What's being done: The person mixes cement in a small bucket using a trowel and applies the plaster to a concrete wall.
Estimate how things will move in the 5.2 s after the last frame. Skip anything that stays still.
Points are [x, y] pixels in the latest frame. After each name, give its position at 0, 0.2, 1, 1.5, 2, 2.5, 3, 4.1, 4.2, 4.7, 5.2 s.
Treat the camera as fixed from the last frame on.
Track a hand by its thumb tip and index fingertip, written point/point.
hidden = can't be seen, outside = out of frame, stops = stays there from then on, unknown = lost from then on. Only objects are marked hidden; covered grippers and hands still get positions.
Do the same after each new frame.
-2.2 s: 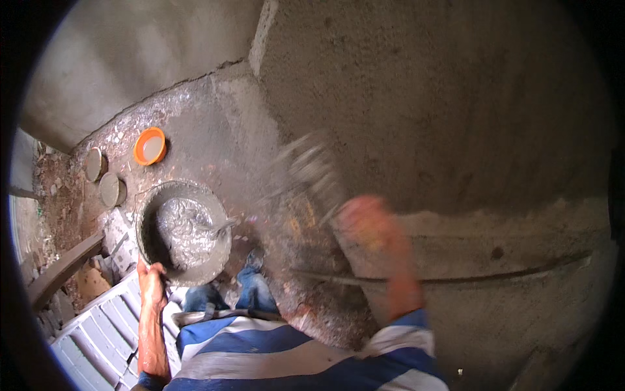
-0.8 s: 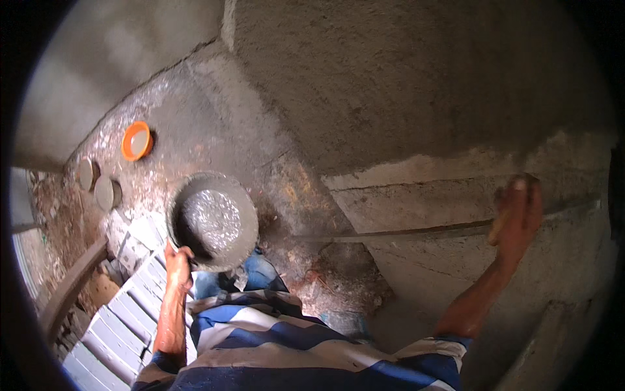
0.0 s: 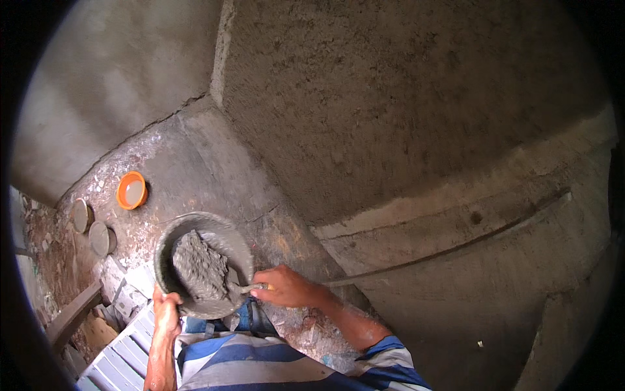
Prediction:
gray cement bucket: [204, 264] [191, 264] [260, 256] [233, 259] [247, 266] [206, 259] [210, 261] [144, 254] [153, 250] [223, 239] [227, 243]
wooden-handled trowel: [221, 278] [402, 174] [275, 279] [559, 208] [256, 286] [476, 210] [277, 257] [492, 209] [466, 221] [344, 264] [230, 235]
left hand: [179, 299]/[172, 275] [168, 300]/[158, 278] [222, 283]/[225, 262] [204, 285]/[202, 265] [213, 286]/[216, 266] [180, 290]/[177, 268] [184, 282]/[185, 269] [137, 288]/[135, 287] [136, 295]/[138, 296] [197, 267]/[192, 251] [203, 261]/[201, 240]
right hand: [260, 292]/[262, 286] [401, 212]/[397, 209] [298, 296]/[302, 290] [508, 237]/[511, 228] [273, 293]/[277, 288] [464, 251]/[467, 237] [317, 277]/[320, 270] [459, 201]/[460, 196] [519, 284]/[521, 276] [352, 293]/[357, 280] [257, 243]/[257, 240]

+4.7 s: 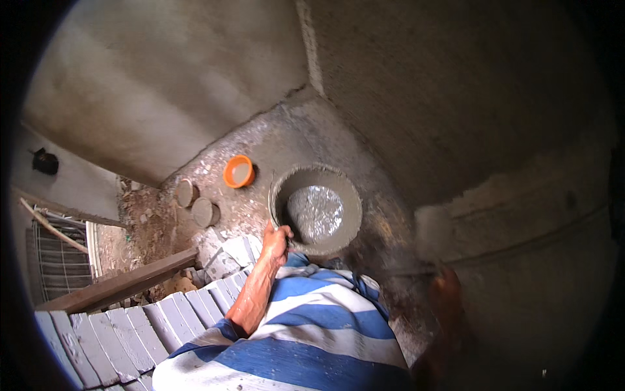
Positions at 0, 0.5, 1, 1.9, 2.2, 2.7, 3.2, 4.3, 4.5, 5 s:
gray cement bucket: [315, 209] [320, 214] [271, 187] [247, 173] [265, 156] [254, 171] [196, 212] [259, 191] [232, 191] [219, 209]
wooden-handled trowel: [432, 246] [323, 207] [279, 175] [243, 182] [286, 133] [262, 173] [191, 132] [262, 197] [221, 175] [452, 126]
left hand: [286, 232]/[284, 218] [294, 229]/[295, 211] [247, 205]/[250, 187] [230, 192]/[228, 177] [247, 177]/[246, 162] [233, 195]/[232, 185] [190, 237]/[186, 230] [236, 213]/[236, 203] [212, 220]/[209, 213] [204, 233]/[203, 230]
right hand: [435, 279]/[442, 266] [348, 216]/[349, 213] [288, 189]/[292, 189] [260, 185]/[263, 184] [299, 143]/[303, 140] [276, 183]/[278, 177] [230, 129]/[231, 130] [278, 212]/[286, 209] [236, 185]/[242, 181] [439, 131]/[435, 139]

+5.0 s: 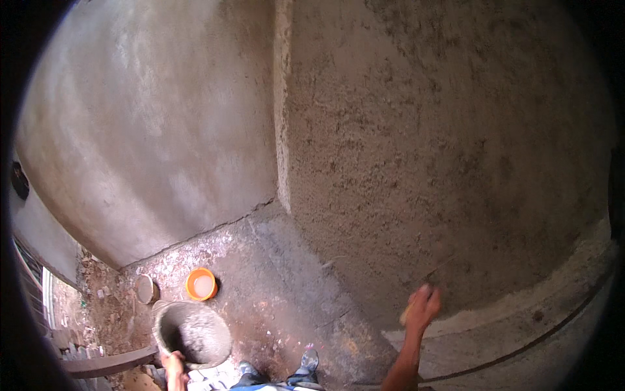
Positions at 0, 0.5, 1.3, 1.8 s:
gray cement bucket: [192, 334] [287, 336] [215, 349] [278, 362]
wooden-handled trowel: [430, 276] [305, 326] [234, 359] [353, 361]
left hand: [177, 354]/[177, 351] [260, 346]/[259, 330] [193, 377]/[194, 377] [252, 375]/[250, 368]
right hand: [417, 284]/[412, 290] [313, 341]/[315, 339] [290, 351]/[290, 345] [365, 377]/[367, 373]

